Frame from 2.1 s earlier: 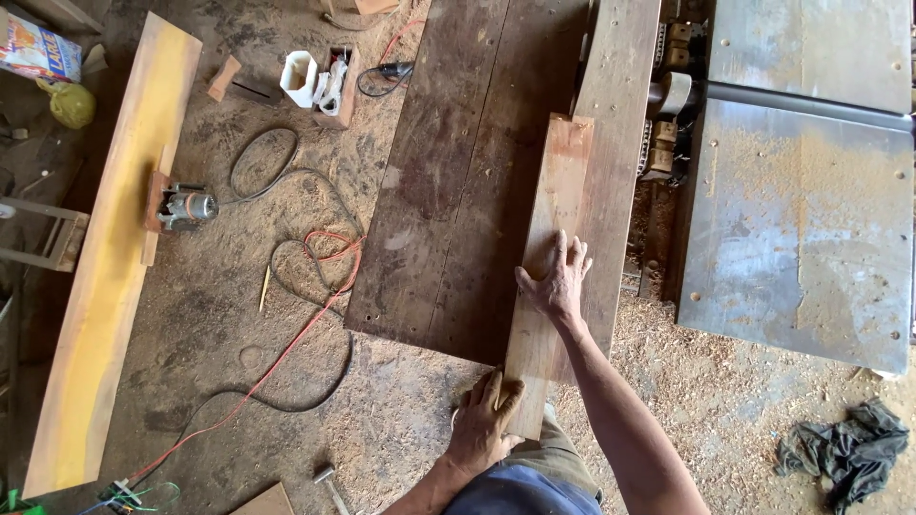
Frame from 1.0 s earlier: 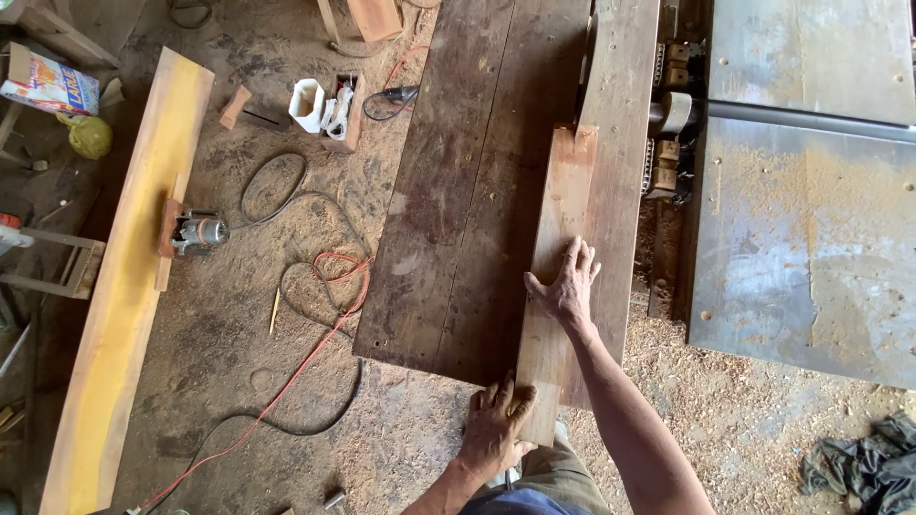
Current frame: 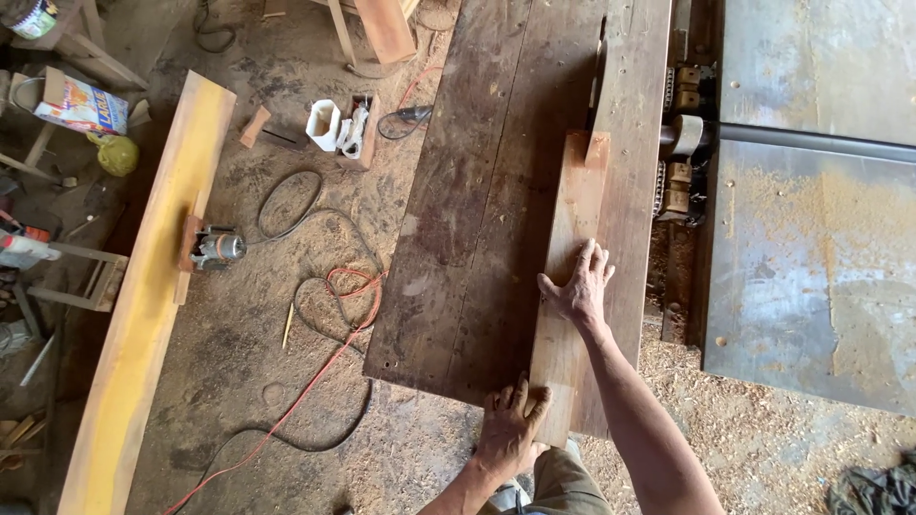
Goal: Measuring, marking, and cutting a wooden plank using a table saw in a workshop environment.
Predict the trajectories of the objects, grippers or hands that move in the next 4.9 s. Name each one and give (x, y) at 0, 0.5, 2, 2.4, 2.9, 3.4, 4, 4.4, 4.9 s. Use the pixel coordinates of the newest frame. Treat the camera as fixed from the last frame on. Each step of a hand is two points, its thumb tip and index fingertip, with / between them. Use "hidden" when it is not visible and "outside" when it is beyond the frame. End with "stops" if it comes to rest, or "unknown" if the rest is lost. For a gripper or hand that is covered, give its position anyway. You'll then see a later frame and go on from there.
wooden plank: (568, 286) (570, 273) (571, 260) (572, 253) (574, 241) (576, 227) (576, 216) (578, 210) (579, 200)
left hand: (549, 452)/(549, 388) (542, 426)/(551, 373) (550, 396)/(554, 344) (550, 388)/(555, 336) (553, 378)/(558, 326) (554, 369)/(559, 316) (555, 358)/(560, 306) (556, 352)/(560, 300) (557, 341)/(561, 290)
right hand: (540, 278)/(592, 239) (540, 268)/(592, 229) (563, 408)/(564, 341) (565, 398)/(564, 334) (567, 387)/(567, 323) (568, 376)/(569, 314) (569, 366)/(570, 305) (570, 359)/(572, 298) (571, 349)/(572, 289)

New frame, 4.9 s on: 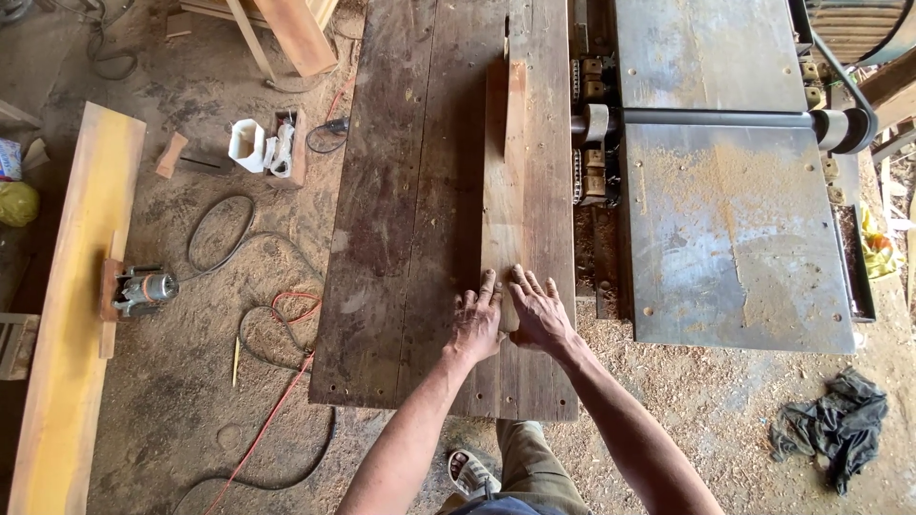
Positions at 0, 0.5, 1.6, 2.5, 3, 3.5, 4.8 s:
wooden plank: (502, 197) (503, 189) (505, 170) (505, 163) (507, 166) (506, 171) (505, 324)
left hand: (501, 337)/(498, 287) (503, 327)/(499, 276) (490, 304)/(490, 273) (491, 297)/(490, 266) (512, 301)/(495, 263) (519, 298)/(499, 259) (531, 495)/(491, 451)
right hand: (515, 343)/(508, 284) (516, 331)/(510, 276) (515, 306)/(510, 253) (517, 300)/(509, 245) (513, 301)/(511, 252) (516, 297)/(512, 260) (502, 462)/(497, 447)

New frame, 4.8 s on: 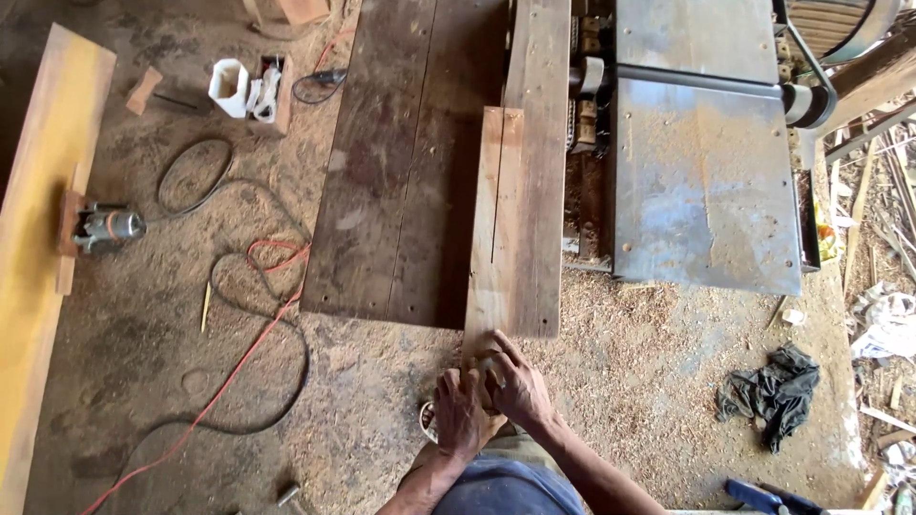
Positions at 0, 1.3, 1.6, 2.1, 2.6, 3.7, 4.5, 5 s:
wooden plank: (495, 250) (469, 275) (482, 268) (487, 261) (494, 257) (496, 243) (496, 239) (497, 228)
left hand: (508, 411)/(474, 368) (506, 416)/(472, 372) (474, 394)/(460, 359) (472, 379)/(461, 353) (476, 373)/(467, 349) (477, 355)/(467, 327) (500, 405)/(481, 338) (500, 390)/(486, 329)
right hand: (486, 372)/(481, 359) (454, 290)/(488, 264) (488, 305)/(512, 282) (490, 309)/(506, 286) (494, 304)/(512, 278) (496, 292)/(504, 268) (459, 298)/(508, 257) (466, 284)/(505, 247)

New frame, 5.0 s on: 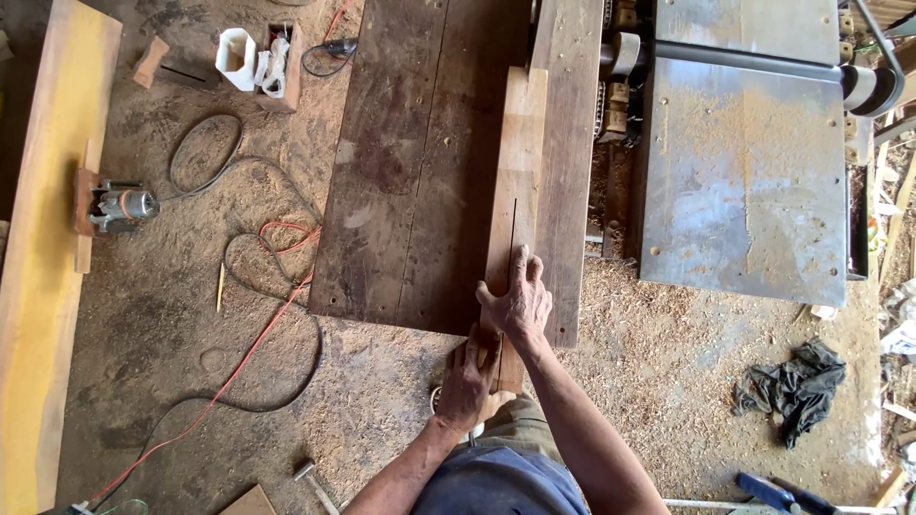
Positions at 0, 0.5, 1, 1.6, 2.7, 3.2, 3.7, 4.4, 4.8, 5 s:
wooden plank: (514, 226) (514, 217) (516, 205) (517, 190) (521, 159) (522, 151) (515, 210) (514, 215) (516, 184) (519, 171)
left hand: (512, 394)/(499, 334) (518, 388)/(500, 321) (519, 354)/(504, 306) (519, 340)/(504, 287) (525, 309)/(510, 261) (525, 303)/(512, 254) (525, 365)/(498, 308) (521, 372)/(493, 314) (521, 338)/(500, 288) (520, 324)/(505, 281)
right hand: (479, 285)/(523, 246) (480, 274)/(526, 235) (481, 267)/(527, 225) (482, 253)/(528, 212) (485, 226)/(540, 187) (487, 218)/(541, 180) (481, 274)/(538, 238) (478, 278)/(534, 241) (480, 248)/(536, 213) (482, 239)/(537, 201)

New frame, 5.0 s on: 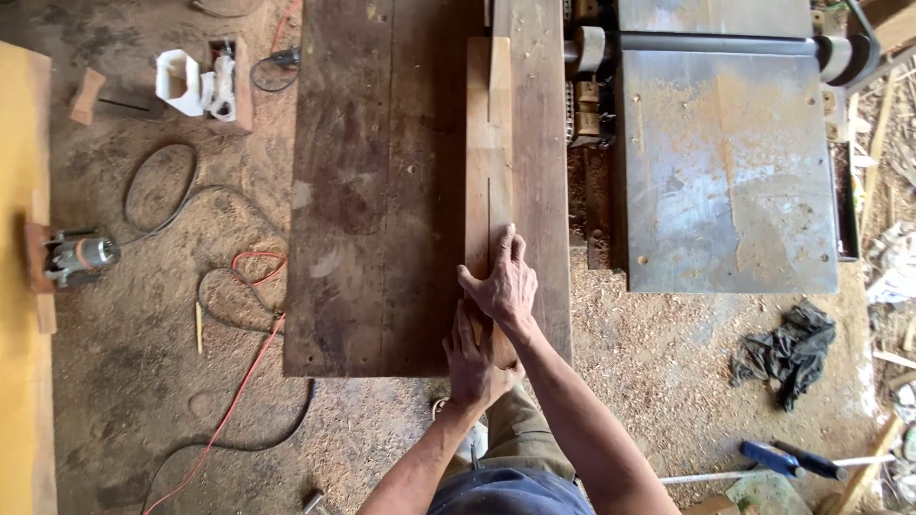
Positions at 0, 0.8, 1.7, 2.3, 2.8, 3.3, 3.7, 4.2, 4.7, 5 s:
wooden plank: (490, 200) (491, 172) (490, 144) (488, 118) (488, 264) (421, 288) (408, 285) stops
narrow wooden strip with dark knots: hidden hidden hidden hidden hidden (519, 292) (618, 354) (802, 378) outside outside
left hand: (510, 359)/(489, 319) (513, 329)/(491, 286) (505, 297)/(493, 253) (497, 262)/(490, 223) (506, 412)/(468, 365) (428, 407)/(428, 408) (394, 438)/(381, 423) outside/(763, 472) outside outside
right hand: (460, 273)/(513, 224) (463, 242)/(515, 196) (462, 213)/(515, 167) (460, 181)/(513, 138) (476, 327)/(515, 293) (526, 395)/(527, 377) (635, 457)/(594, 456) (790, 417)/(748, 401) outside/(888, 393) outside/(879, 387)

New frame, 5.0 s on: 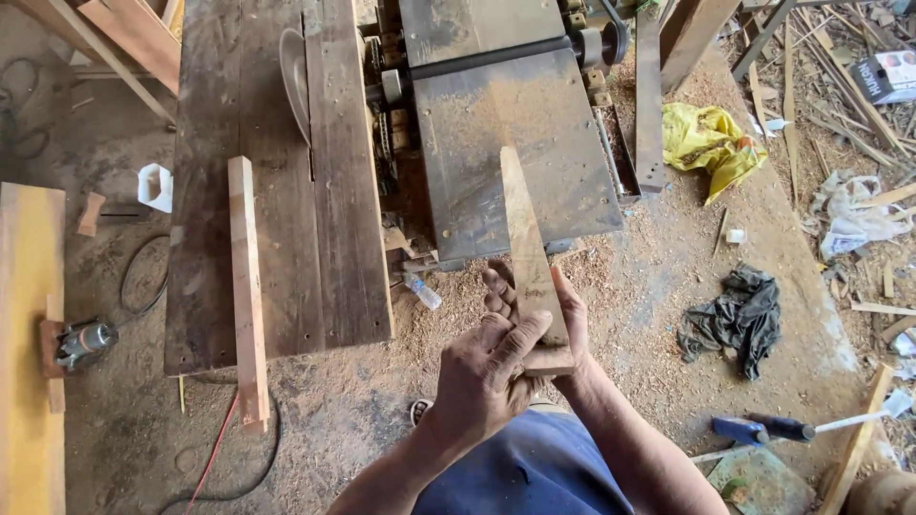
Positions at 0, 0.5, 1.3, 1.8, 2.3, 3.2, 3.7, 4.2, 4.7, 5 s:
wooden plank: (248, 290) (248, 290) (248, 290) (248, 290) (248, 290) (306, 317) (489, 223) (508, 194) (500, 149) (494, 113)
narrow wooden strip with dark knots: (527, 250) (547, 246) (619, 260) (472, 218) (203, 293) stops
left hand: (553, 364)/(541, 317) (529, 453)/(528, 389) (430, 384)/(401, 360) (404, 409)/(378, 391) (217, 398)/(210, 406) (248, 462)/(289, 445) (457, 362)/(434, 320) (515, 311)/(497, 262) (511, 252)/(496, 208) (505, 213)/(495, 168)
right hand: (553, 268)/(494, 264) (564, 246)/(527, 246) (553, 317)/(529, 292) (455, 361)/(423, 321) (376, 392)/(364, 370) (317, 345)/(323, 333) (474, 234)/(509, 201) (496, 194)/(503, 169) (492, 146)/(495, 125) (488, 114)/(491, 95)

